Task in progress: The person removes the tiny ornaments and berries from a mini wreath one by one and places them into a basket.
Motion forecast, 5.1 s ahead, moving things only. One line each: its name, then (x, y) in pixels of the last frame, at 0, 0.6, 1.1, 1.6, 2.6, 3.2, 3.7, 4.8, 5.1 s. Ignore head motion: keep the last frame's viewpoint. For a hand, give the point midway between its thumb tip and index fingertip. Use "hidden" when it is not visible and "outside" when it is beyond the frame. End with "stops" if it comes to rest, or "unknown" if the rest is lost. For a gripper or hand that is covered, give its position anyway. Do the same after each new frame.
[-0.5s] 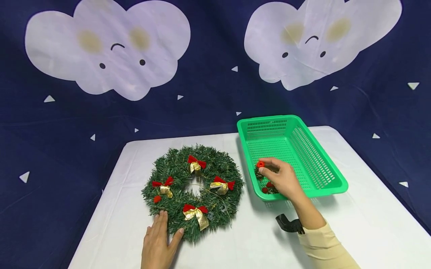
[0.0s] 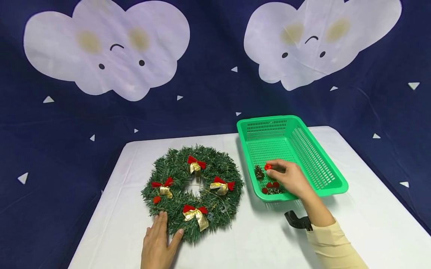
small red berry: (268, 167) (271, 171) (276, 173) hidden hidden (283, 188) stops
right hand: (267, 168) (271, 172) (275, 174) (276, 175) (240, 171) (209, 174) (194, 179) (175, 184) (173, 185)

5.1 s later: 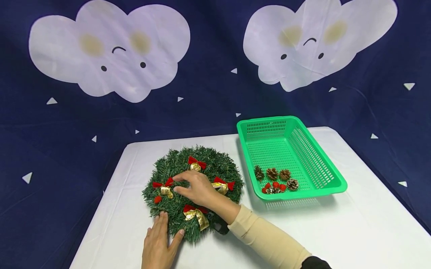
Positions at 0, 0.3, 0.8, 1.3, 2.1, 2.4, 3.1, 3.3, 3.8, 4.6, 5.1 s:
small red berry: (158, 200) (158, 200) (158, 200) (158, 199) (158, 198) (158, 199) (157, 199) (157, 199) (159, 194) (176, 182) (191, 175)
right hand: (173, 185) (168, 187) (158, 194) (154, 196) (153, 199) (153, 199) (154, 200) (154, 199) (157, 195) (173, 183) (189, 177)

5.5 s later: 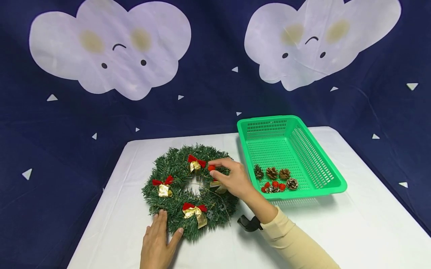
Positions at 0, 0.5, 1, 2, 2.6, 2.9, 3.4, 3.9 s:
small red berry: (211, 168) (231, 167) (247, 162) (266, 161) (274, 162) (275, 165) (278, 169) (266, 178)
right hand: (209, 169) (229, 167) (246, 163) (264, 161) (273, 163) (275, 165) (277, 169) (278, 168)

